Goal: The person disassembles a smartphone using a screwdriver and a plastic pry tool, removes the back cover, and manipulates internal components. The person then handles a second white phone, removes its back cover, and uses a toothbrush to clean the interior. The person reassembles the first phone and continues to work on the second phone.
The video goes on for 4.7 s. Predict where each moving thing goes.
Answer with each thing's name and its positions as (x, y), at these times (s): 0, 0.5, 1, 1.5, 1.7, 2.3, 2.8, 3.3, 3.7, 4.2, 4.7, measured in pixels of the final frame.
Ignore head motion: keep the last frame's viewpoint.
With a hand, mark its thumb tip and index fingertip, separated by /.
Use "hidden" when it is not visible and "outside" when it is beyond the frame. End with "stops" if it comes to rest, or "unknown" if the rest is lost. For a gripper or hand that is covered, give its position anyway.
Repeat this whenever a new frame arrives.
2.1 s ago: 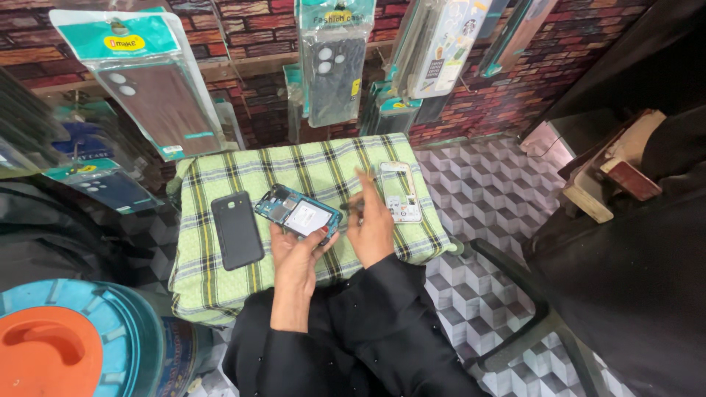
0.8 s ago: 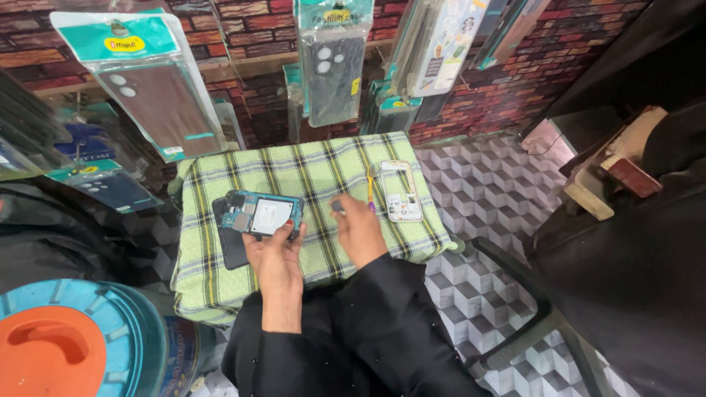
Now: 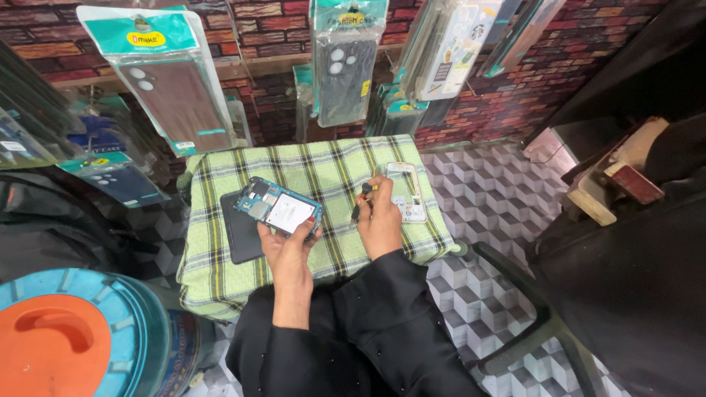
opened blue smartphone with exposed circuit board: (279, 207) (279, 208) (275, 207) (276, 206) (278, 207) (280, 209) (287, 206) (294, 218) (312, 232) (331, 239) (336, 247)
left hand: (308, 223)/(278, 206) (296, 220)/(281, 206) (301, 223)/(276, 206) (310, 230)/(274, 204) (311, 230)/(278, 205) (298, 231)/(277, 203) (306, 234)/(287, 201) (297, 227)/(294, 213) (300, 224)/(305, 217) (324, 225)/(328, 219) (330, 228)/(330, 222)
right hand: (362, 200)/(373, 181) (365, 195)/(378, 177) (361, 194)/(374, 177) (379, 196)/(404, 184) (373, 198)/(398, 185) (360, 206)/(384, 190) (363, 205)/(387, 190) (375, 204)/(400, 193) (375, 203)/(402, 192) (371, 203)/(397, 193) (370, 203)/(395, 193)

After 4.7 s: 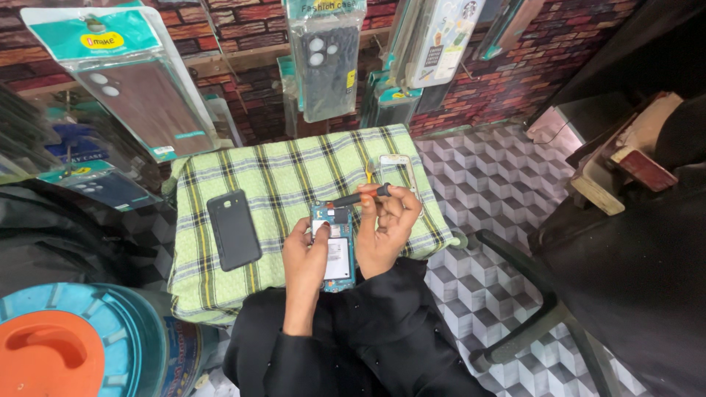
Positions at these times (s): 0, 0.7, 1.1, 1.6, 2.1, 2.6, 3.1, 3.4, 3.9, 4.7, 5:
opened blue smartphone with exposed circuit board: (333, 245) (293, 226) (286, 226) (277, 220) (273, 218) (285, 236) (304, 204) (315, 191) (304, 195) stops
black and orange screwdriver: (356, 198) (358, 196) (364, 196) (342, 204) (338, 206) (322, 244) stops
yellow and purple toothbrush: (368, 175) (368, 175) (368, 175) (368, 175) (368, 175) (368, 175) (373, 211) (372, 207) (371, 202) (388, 218) (410, 205)
left hand: (326, 225)/(326, 218) (277, 225)/(268, 213) (294, 227)/(259, 209) (285, 226)/(247, 203) (276, 226)/(236, 209) (279, 235)/(257, 211) (300, 191)/(285, 181) (319, 193)/(307, 173) (317, 216)/(320, 202) (337, 233)/(341, 226) (377, 194)/(362, 193)
right hand: (364, 200)/(390, 188) (366, 197)/(388, 183) (372, 196)/(395, 183) (344, 198)/(354, 186) (340, 202)/(350, 195) (335, 221)/(338, 210) (361, 228)/(363, 223) (359, 230)/(361, 219) (357, 240)/(365, 212) (365, 226)/(371, 219) (392, 209)/(404, 195)

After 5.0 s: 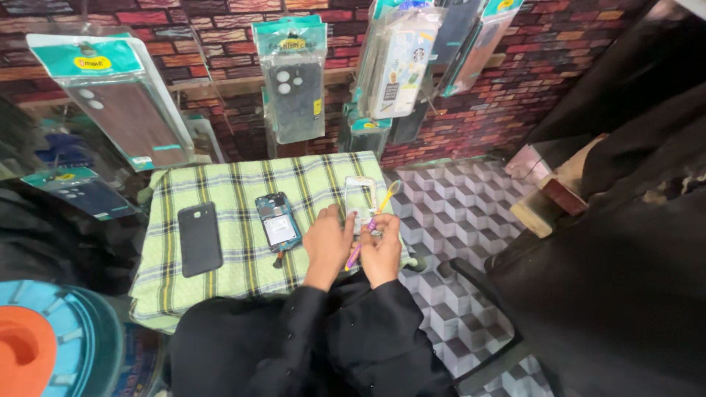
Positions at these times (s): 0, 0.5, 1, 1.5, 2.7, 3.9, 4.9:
yellow and purple toothbrush: (372, 224) (370, 212) (321, 218) (330, 213) (323, 216) (322, 217) (302, 228)
white phone frame: (361, 202) (320, 219) (296, 206) (305, 211) (294, 213) (298, 213) (292, 209)
left hand: (351, 216)/(337, 215) (302, 223)/(297, 215) (304, 231)/(299, 216) (312, 241)/(307, 223) (306, 242)/(296, 222) stops
right hand: (363, 230)/(375, 218) (371, 228)/(374, 206) (331, 234)/(329, 210) (336, 230)/(335, 207) (331, 234)/(329, 210) (330, 235)/(328, 210) (318, 244)/(314, 218)

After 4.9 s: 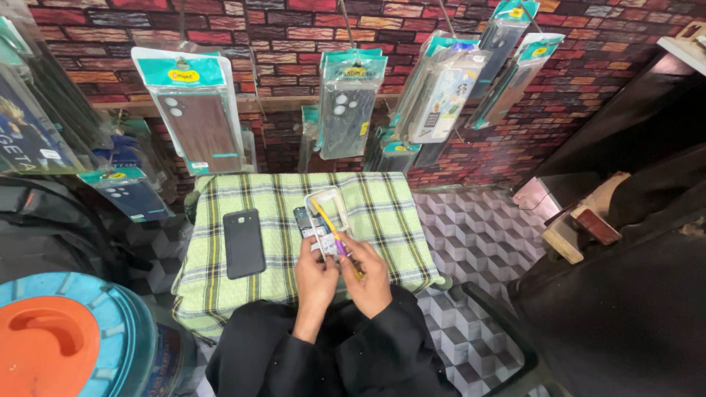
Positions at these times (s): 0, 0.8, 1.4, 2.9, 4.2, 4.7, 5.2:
yellow and purple toothbrush: (336, 240) (353, 231) (339, 244) (331, 245) (324, 257) (329, 251) (323, 259)
white phone frame: (329, 222) (325, 220) (284, 202) (276, 203) (288, 205) (306, 206) (284, 202)
left hand: (331, 255)/(322, 236) (323, 254)/(313, 229) (294, 239)/(279, 218) (271, 229)/(276, 208) (278, 230)/(290, 211) (291, 230)/(304, 213) (275, 231)/(283, 212)
right hand: (346, 258)/(344, 231) (354, 252)/(355, 226) (349, 260)/(345, 238) (344, 267)/(334, 244) (340, 270)/(328, 249) (343, 269)/(333, 246) (339, 274)/(326, 252)

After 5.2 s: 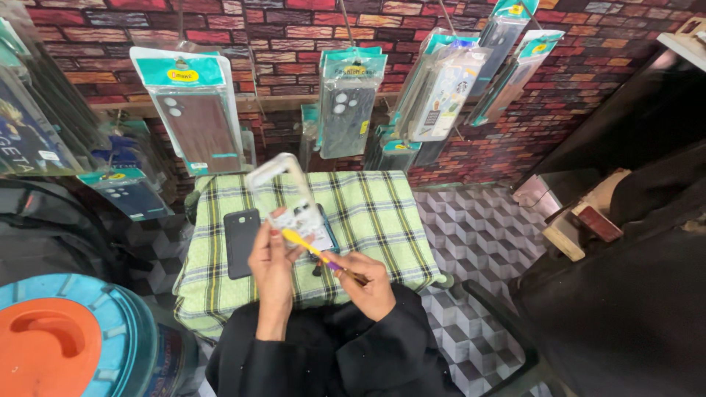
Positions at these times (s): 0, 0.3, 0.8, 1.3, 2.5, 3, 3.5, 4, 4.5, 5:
yellow and purple toothbrush: (324, 258) (333, 244) (328, 251) (314, 263) (322, 257) (322, 260) (317, 258) (310, 271) (309, 272) (313, 263)
white phone frame: (285, 202) (265, 201) (263, 203) (260, 205) (266, 206) (260, 207) (263, 208) (253, 207) (257, 208) (281, 207)
left hand: (275, 231)/(283, 211) (260, 231)/(263, 210) (258, 232)/(263, 213) (256, 233)/(260, 216) (262, 233)/(267, 218) (258, 236)/(260, 220) (261, 235)/(262, 219) (252, 236)/(254, 218) (255, 235)/(259, 218) (272, 232)/(282, 217)
right hand: (339, 273)/(327, 251) (353, 264)/(338, 242) (347, 267)/(333, 246) (342, 274)/(323, 254) (340, 272)/(326, 251) (336, 276)/(323, 254) (338, 279)/(321, 255) (327, 286)/(311, 263) (327, 284)/(313, 262) (334, 279)/(321, 256)

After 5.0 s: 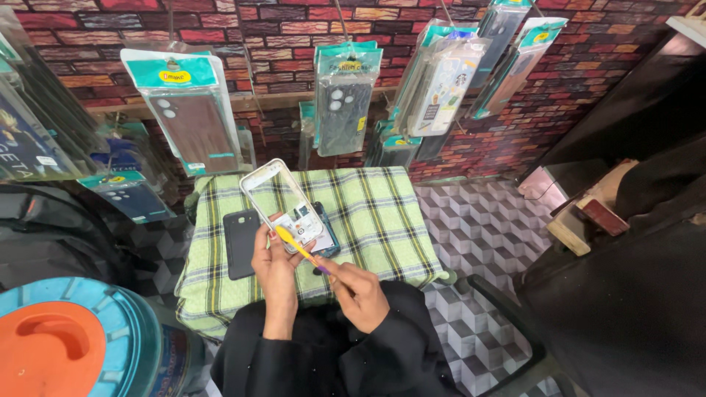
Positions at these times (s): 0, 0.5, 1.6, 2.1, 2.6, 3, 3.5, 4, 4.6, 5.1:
yellow and purple toothbrush: (314, 261) (313, 265) (357, 231) (355, 229) (360, 227) (333, 241) (317, 263) (334, 245) (340, 240) (340, 241)
white phone frame: (281, 206) (277, 205) (276, 235) (331, 220) (339, 223) (326, 211) (253, 197) (250, 203) (306, 213) (295, 212)
left hand: (273, 231)/(283, 216) (271, 232)/(278, 217) (287, 237)/(287, 225) (325, 246)/(318, 231) (334, 252)/(327, 234) (321, 245)/(312, 221) (266, 230)/(255, 212) (263, 234)/(255, 218) (302, 240)/(297, 222) (287, 240)/(280, 227)
right hand: (335, 278)/(322, 254) (333, 279)/(319, 254) (362, 257)/(362, 231) (362, 252)/(360, 226) (363, 253)/(361, 227) (347, 263)/(338, 239) (335, 275)/(320, 257) (347, 265)/(337, 243) (351, 260)/(345, 235) (352, 261)/(347, 237)

